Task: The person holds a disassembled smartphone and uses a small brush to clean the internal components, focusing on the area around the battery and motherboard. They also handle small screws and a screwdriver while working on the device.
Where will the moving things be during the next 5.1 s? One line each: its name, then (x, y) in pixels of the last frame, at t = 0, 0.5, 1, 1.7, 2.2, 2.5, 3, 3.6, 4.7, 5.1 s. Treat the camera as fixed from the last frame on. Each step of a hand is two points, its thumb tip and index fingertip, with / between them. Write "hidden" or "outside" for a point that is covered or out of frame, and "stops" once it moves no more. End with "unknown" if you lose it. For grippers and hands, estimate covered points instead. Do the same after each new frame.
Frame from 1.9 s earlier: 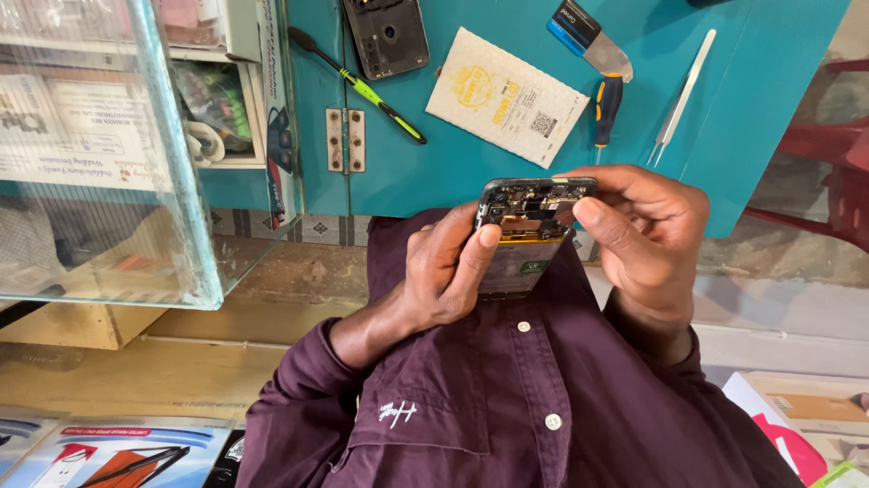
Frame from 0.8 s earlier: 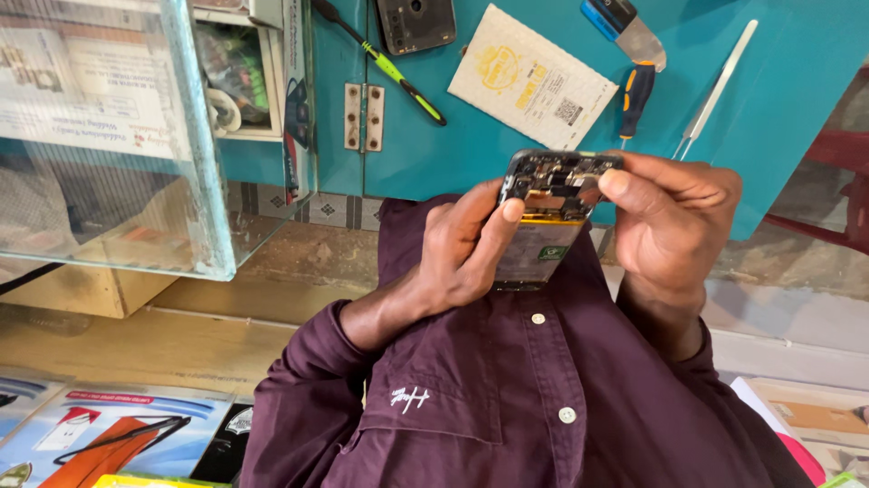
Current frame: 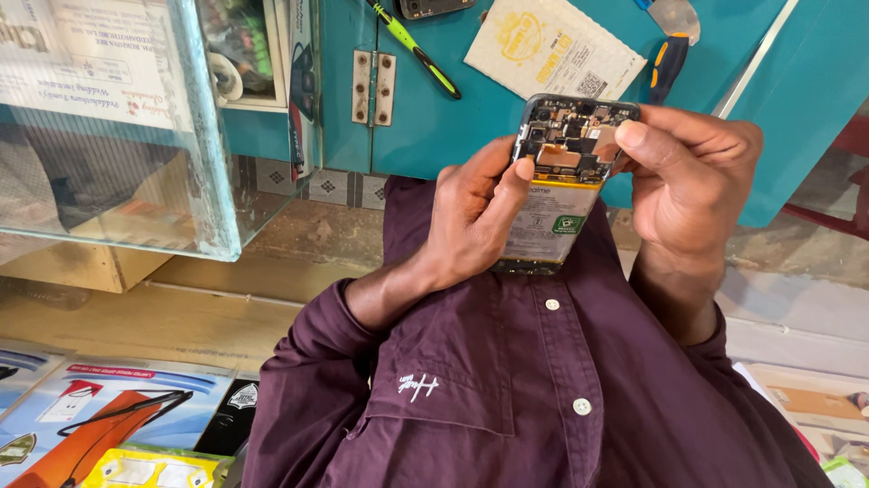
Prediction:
opened smartphone with exposed battery: (561, 183) (560, 186) (568, 193) (565, 202) (562, 193) (532, 182) (429, 200) (464, 202) (503, 212) (503, 212)
green and black toothbrush: (398, 31) (398, 31) (398, 31) (398, 31) (398, 31) (398, 31) (398, 31) (605, 55) (689, 51) (655, 56)
left hand: (527, 163)/(540, 147) (530, 167)/(542, 146) (535, 181)/(546, 153) (545, 173)/(532, 203) (545, 172)/(520, 190) (516, 149)/(525, 149) (403, 152)/(411, 137) (464, 161)/(459, 144) (528, 179)/(505, 174) (524, 179)/(502, 177)
right hand: (639, 130)/(624, 117) (586, 167)/(595, 118) (582, 170)/(595, 164) (567, 191)/(582, 166) (566, 168)/(573, 158) (655, 116)/(642, 46) (420, 81)/(430, 48) (605, 81)/(614, 34) (618, 103)/(592, 110) (623, 78)/(583, 98)

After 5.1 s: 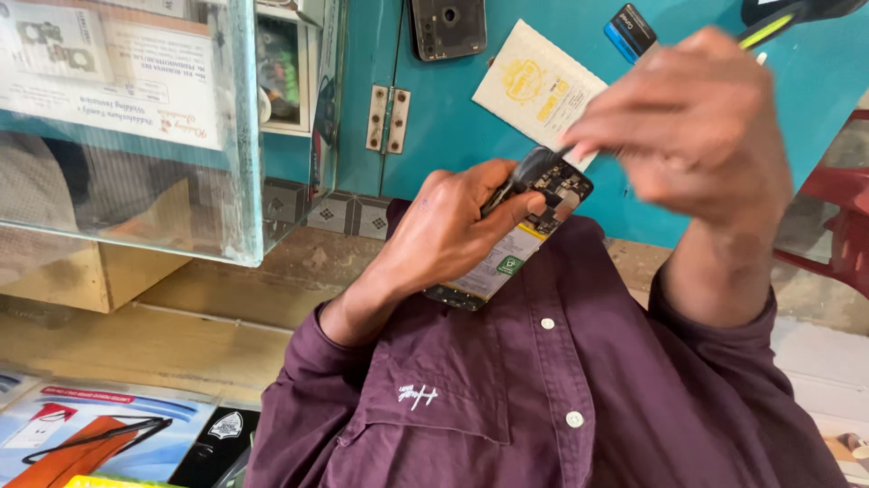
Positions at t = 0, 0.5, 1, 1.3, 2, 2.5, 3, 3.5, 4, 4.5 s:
opened smartphone with exposed battery: (516, 230) (514, 227) (511, 227) (514, 230) (513, 232) (510, 228) (511, 231) (504, 222) (498, 213) (507, 211)
green and black toothbrush: (668, 98) (700, 82) (726, 64) (702, 82) (775, 88) (790, 124) (787, 107) (745, 138) (688, 197) (704, 160)
left hand: (538, 201)/(515, 199) (535, 200)/(516, 193) (535, 197)/(519, 188) (536, 202)/(521, 188) (537, 204)/(521, 183) (536, 198)/(526, 181) (535, 201)/(528, 183) (521, 186)/(512, 181) (504, 170)/(512, 157) (516, 175)/(513, 163)
right hand: (628, 118)/(594, 132) (659, 118)/(623, 129) (646, 97)/(616, 109) (645, 119)/(615, 124) (649, 127)/(644, 128) (642, 180)/(639, 179) (623, 176)/(637, 165) (623, 178)/(627, 170) (599, 193)/(595, 190) (594, 157)/(594, 162)

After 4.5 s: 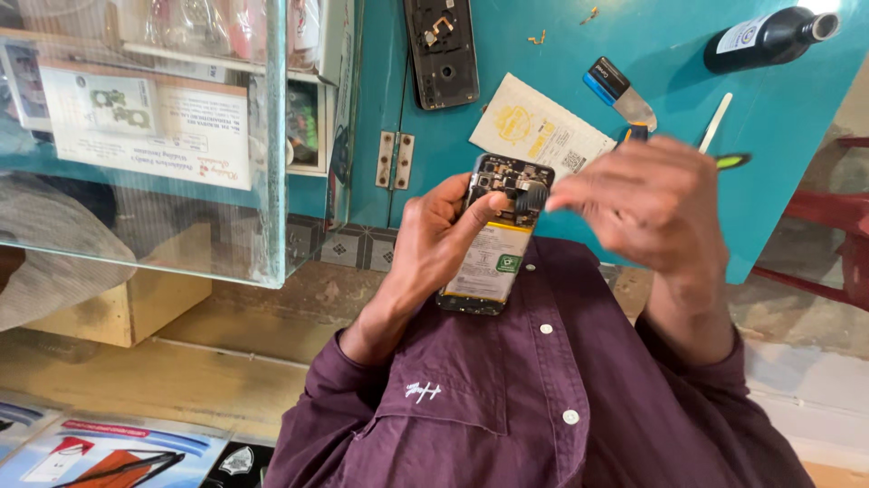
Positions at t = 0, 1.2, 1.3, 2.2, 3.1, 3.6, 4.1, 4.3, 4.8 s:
green and black toothbrush: (631, 180) (615, 141) (609, 133) (602, 130) (597, 172) (600, 178) (614, 202) (648, 201) (585, 207)
left hand: (499, 201)/(497, 191) (497, 188)/(505, 188) (493, 190)/(501, 189) (498, 179)/(504, 184) (471, 175)/(490, 197) (466, 171)/(478, 202) (472, 182)/(494, 187) (491, 202)/(492, 184) (484, 218)/(490, 178)
right hand: (566, 183)/(565, 187) (555, 169)/(559, 167) (564, 163)/(560, 165) (564, 178)/(559, 168) (512, 207)/(503, 190) (517, 207)/(515, 190) (541, 220)/(539, 201) (590, 196)/(601, 176) (516, 215)/(517, 190)

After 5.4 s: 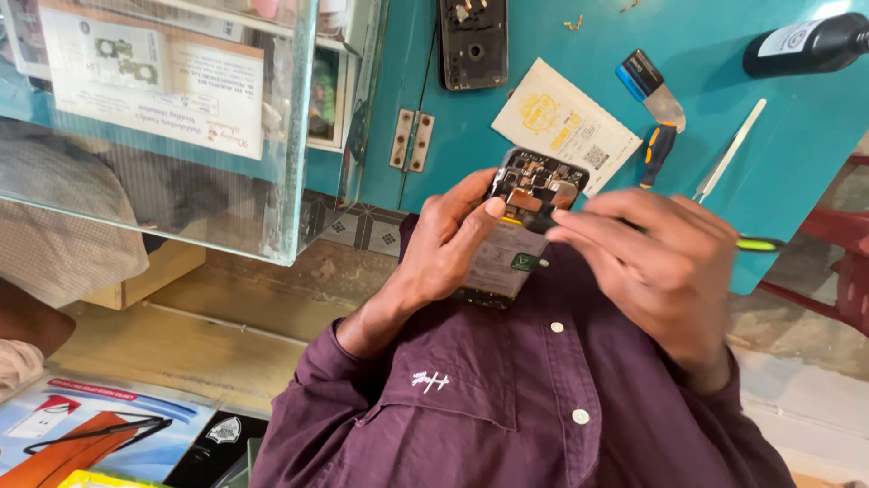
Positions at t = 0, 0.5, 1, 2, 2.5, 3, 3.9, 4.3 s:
green and black toothbrush: (652, 236) (703, 229) (659, 231) (717, 196) (687, 184) (714, 167) (715, 126) (680, 118)
left hand: (503, 203)/(518, 179) (535, 220)/(523, 187) (527, 228)/(524, 178) stops
right hand: (572, 238)/(577, 219) (631, 209)/(657, 190) (562, 227)/(569, 206) (612, 204)/(619, 180) (613, 208)/(609, 194) (614, 193)/(625, 173) (610, 171)/(623, 159) (594, 157)/(597, 152)

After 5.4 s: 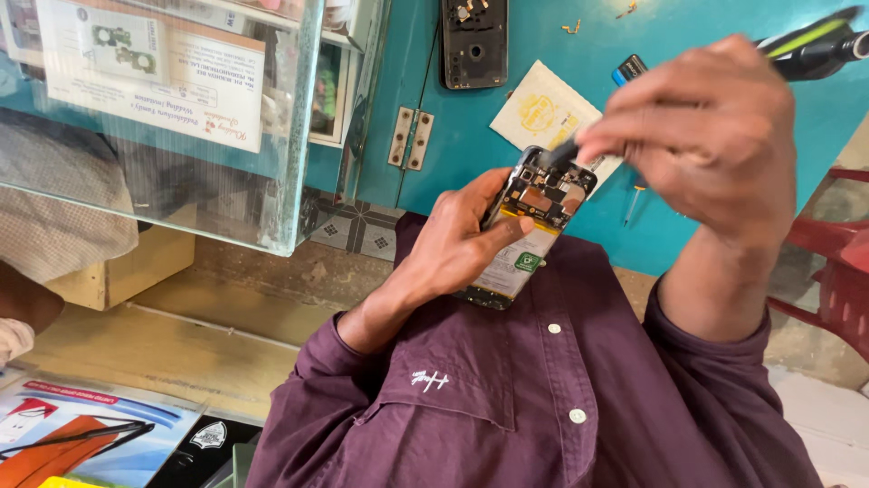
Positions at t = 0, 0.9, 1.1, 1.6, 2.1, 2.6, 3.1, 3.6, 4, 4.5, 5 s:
opened smartphone with exposed battery: (527, 228) (528, 226) (530, 226) (528, 226) (529, 230) (518, 230) (536, 209) (544, 210) (547, 212) (545, 209) (540, 205)
green and black toothbrush: (699, 85) (708, 62) (690, 71) (685, 129) (696, 169) (683, 174) (689, 158) (708, 162) (707, 173) (698, 161) (725, 157)
left hand: (528, 222)/(526, 170) (530, 221)/(527, 171) (530, 224)/(531, 175) (533, 206)/(527, 178) (533, 211)/(529, 185) (523, 204)/(526, 185) (535, 180)/(541, 173) (550, 181)/(548, 182) (553, 182)/(551, 181) (547, 179)/(551, 181) (540, 175)/(545, 175)
right hand: (579, 149)/(586, 138) (596, 118)/(601, 108) (611, 116)/(609, 111) (585, 148)/(599, 121) (608, 167)/(622, 149) (600, 172)/(612, 155) (605, 151)/(627, 127) (605, 144)/(646, 118) (611, 148)/(653, 116) (604, 153)/(650, 117) (618, 145)/(668, 112)

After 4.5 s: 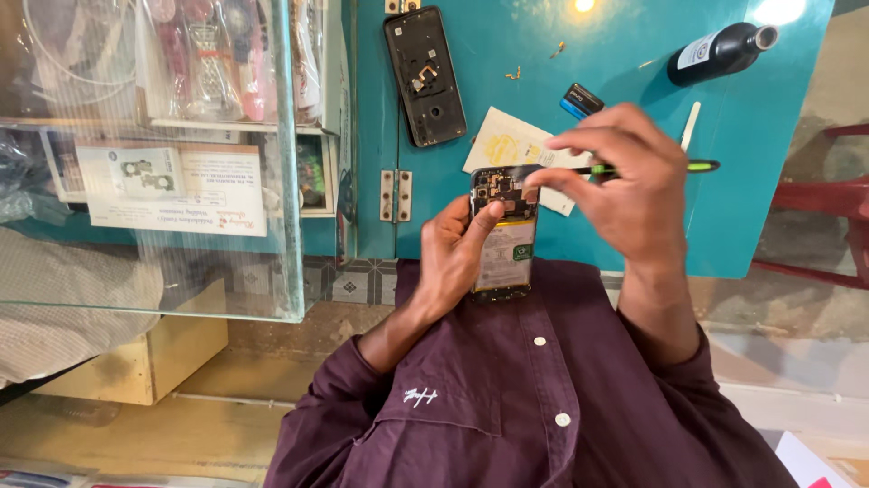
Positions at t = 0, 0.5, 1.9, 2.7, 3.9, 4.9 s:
green and black toothbrush: (611, 169) (634, 161) (622, 123) (620, 133) (624, 186) (620, 136)
left hand: (497, 208)/(505, 207) (488, 206)/(497, 203) (495, 209)/(502, 208) (480, 196)/(495, 196) (486, 201)/(498, 200) (488, 205)/(497, 207)
right hand: (533, 178)/(560, 141) (544, 169)/(575, 134) (541, 175)/(564, 143) (553, 157)/(573, 142) (538, 206)/(555, 187) (533, 179)/(557, 156)

